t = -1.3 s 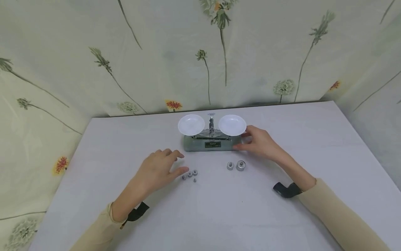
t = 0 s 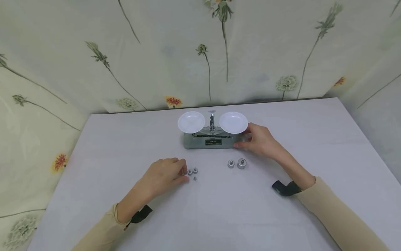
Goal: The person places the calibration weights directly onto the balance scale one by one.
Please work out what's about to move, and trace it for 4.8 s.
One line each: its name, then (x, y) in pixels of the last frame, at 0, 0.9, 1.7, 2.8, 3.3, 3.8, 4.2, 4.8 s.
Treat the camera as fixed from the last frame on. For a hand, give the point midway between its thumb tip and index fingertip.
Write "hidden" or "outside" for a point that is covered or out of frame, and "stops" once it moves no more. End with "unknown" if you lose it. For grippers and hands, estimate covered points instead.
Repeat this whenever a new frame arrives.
small silver calibration weight: hidden hidden hidden (176, 147) (176, 141) (176, 135) (176, 129) (180, 124)
left hand: (194, 175) (192, 176) (190, 165) (188, 147) (188, 142) (189, 136) (188, 130) (192, 127)

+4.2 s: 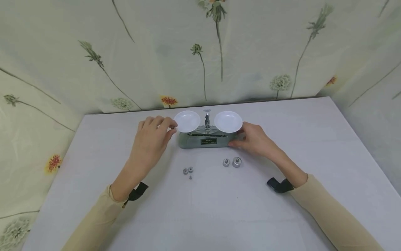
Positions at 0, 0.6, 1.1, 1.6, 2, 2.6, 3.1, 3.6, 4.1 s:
small silver calibration weight: (171, 128) (176, 124) (179, 123) (180, 123) (181, 121) (181, 121) (183, 123) stops
left hand: (184, 129) (187, 126) (190, 125) stops

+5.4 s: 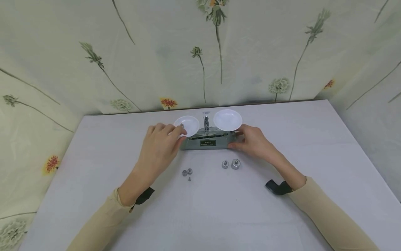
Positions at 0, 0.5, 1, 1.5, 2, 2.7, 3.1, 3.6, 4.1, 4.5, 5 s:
left hand: (192, 136) (192, 143) (197, 150) (199, 156) (198, 164) (196, 173) (195, 173) (194, 172) (193, 172) (193, 172) (191, 166)

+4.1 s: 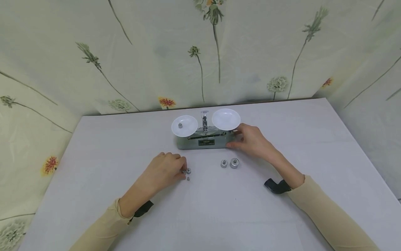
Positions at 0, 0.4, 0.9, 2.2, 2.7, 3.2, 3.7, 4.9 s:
medium silver calibration weight: (184, 172) (183, 171) (181, 165) (185, 151) (186, 141) (182, 132) (181, 130) (182, 128)
left hand: (192, 172) (192, 172) (190, 166) (195, 151) (195, 143) (192, 132) stops

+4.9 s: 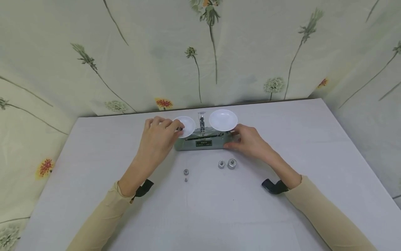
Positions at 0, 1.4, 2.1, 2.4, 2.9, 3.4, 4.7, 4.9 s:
left hand: (190, 131) (191, 134) (193, 138) (195, 141) (197, 145) (198, 149) (200, 169) (199, 169)

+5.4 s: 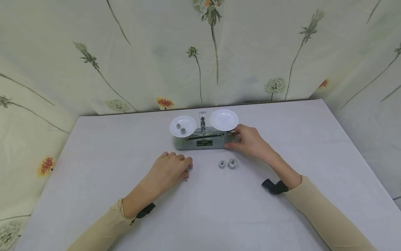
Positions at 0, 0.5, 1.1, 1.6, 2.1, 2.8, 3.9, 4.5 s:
medium silver calibration weight: (188, 169) (187, 169) (187, 167) (187, 161) (186, 155) (186, 143) (175, 131) (176, 129)
left hand: (197, 170) (196, 172) (195, 170) (196, 161) (196, 156) (196, 144) (185, 132) (187, 131)

